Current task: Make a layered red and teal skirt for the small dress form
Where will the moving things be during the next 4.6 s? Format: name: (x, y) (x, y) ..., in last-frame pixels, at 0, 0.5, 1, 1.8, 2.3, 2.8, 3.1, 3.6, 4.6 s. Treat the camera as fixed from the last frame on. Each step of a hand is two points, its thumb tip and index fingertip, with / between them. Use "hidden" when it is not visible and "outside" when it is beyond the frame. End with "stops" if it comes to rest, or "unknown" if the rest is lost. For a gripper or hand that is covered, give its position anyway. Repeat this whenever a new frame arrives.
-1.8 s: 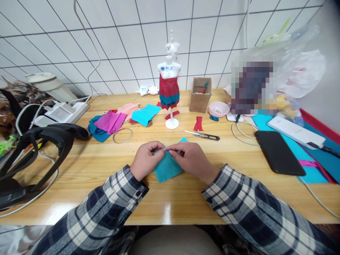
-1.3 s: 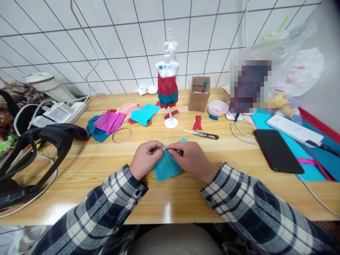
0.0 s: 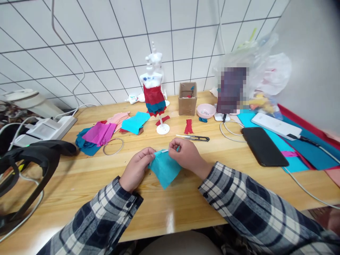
white tape backing strip: (164, 151) (171, 145) (179, 137) (181, 137) (197, 119) (198, 120) (194, 126) (210, 120) (213, 107)
white tape backing strip: (183, 136) hidden hidden (178, 139) (197, 121) (197, 125) (194, 128) (211, 121) (212, 109)
left hand: (156, 154)/(156, 159) (153, 154)/(152, 159) (152, 157)/(152, 159) stops
right hand: (171, 151)/(170, 152) (180, 142)/(180, 144) (185, 137)/(185, 139) (180, 138)/(183, 139) (199, 121)/(197, 122) (199, 121)/(194, 119) (192, 130)/(190, 123) (213, 123)/(207, 120) (213, 112)/(213, 116)

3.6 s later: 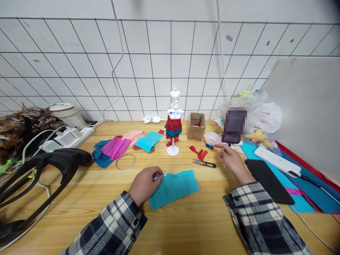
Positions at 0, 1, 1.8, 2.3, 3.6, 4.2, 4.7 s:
teal fabric piece: (174, 188) (174, 188) (174, 188) (175, 192) (174, 193) (176, 197) (177, 196)
white tape backing strip: (218, 147) (221, 138) (200, 119) hidden hidden hidden hidden
white tape backing strip: (218, 148) (221, 139) (200, 119) hidden hidden hidden hidden
left hand: (161, 176)/(163, 177) (161, 176)/(162, 177) (161, 177)/(163, 177) (163, 178)/(165, 178) (164, 180)/(166, 179) (164, 186)/(164, 185) (166, 186)/(167, 186)
right hand: (220, 151)/(214, 147) (222, 142)/(221, 145) (203, 121)/(202, 117) (180, 181)/(176, 170) (179, 183)/(176, 172) (183, 182)/(180, 178) (183, 181)/(177, 182)

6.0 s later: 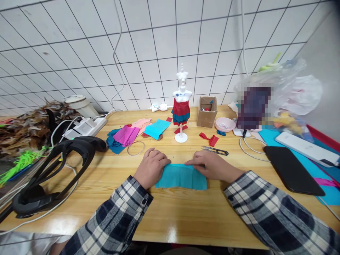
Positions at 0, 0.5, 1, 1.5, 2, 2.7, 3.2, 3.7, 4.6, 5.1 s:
teal fabric piece: (181, 176) (185, 178) (183, 177) (184, 181) (182, 182) (183, 182) (184, 183) (183, 181) (190, 178) (193, 180)
left hand: (165, 163)/(171, 164) (183, 188)/(187, 166) (169, 165)/(170, 154) (169, 165)/(171, 165) (166, 164)/(170, 164) (164, 163)/(168, 165) (161, 166)/(168, 166) (160, 161)/(165, 159) (177, 162)/(175, 167) (179, 162)/(170, 173)
right hand: (194, 166)/(185, 166) (199, 167)/(188, 170) (193, 167)/(193, 167) (189, 167)/(182, 162) (184, 171)/(177, 168) (185, 170)/(175, 167) (186, 172)/(177, 170) (184, 170)/(180, 162) (189, 159)/(189, 166) (188, 166)/(185, 166)

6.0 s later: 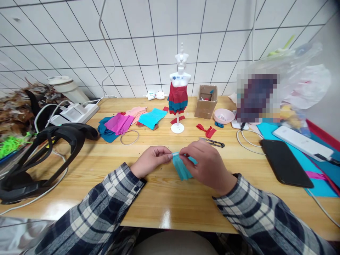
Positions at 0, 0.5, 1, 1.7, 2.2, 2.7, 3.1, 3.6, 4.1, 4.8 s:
left hand: (175, 156)/(173, 159) (179, 159)/(178, 159) (180, 159)/(180, 158) (178, 158)/(178, 158) (177, 159)/(177, 159) (178, 158)/(178, 158) (179, 155)/(177, 158) (177, 153)/(174, 154) (175, 154)/(173, 154) (177, 156)/(174, 159)
right hand: (181, 156)/(180, 157) (178, 158)/(178, 158) (181, 157)/(182, 158) (181, 154)/(180, 152) (180, 157)/(178, 158) (180, 154)/(179, 156) (179, 153)/(179, 156) (177, 153)/(173, 153) (177, 154)/(172, 154) (178, 155)/(175, 155)

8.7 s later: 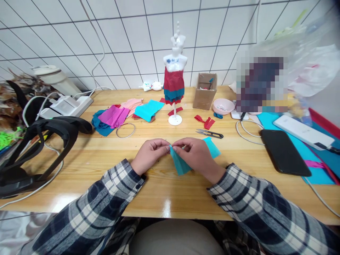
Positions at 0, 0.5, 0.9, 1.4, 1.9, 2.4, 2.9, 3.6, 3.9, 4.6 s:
left hand: (172, 148)/(171, 149) (174, 150)/(173, 152) (173, 149)/(172, 150) (173, 149)/(172, 151) (172, 149)/(172, 151) (174, 151)/(172, 154) (173, 150)/(173, 151) (175, 153)/(175, 155) (174, 151)/(172, 154) (175, 153)/(171, 158)
right hand: (175, 148)/(172, 148) (175, 149)/(174, 150) (174, 149)/(172, 149) (174, 149)/(172, 149) (174, 149)/(173, 148) (176, 151)/(174, 152) (175, 150)/(174, 151) (177, 152)/(177, 153) (175, 150)/(174, 149) (177, 153)/(176, 154)

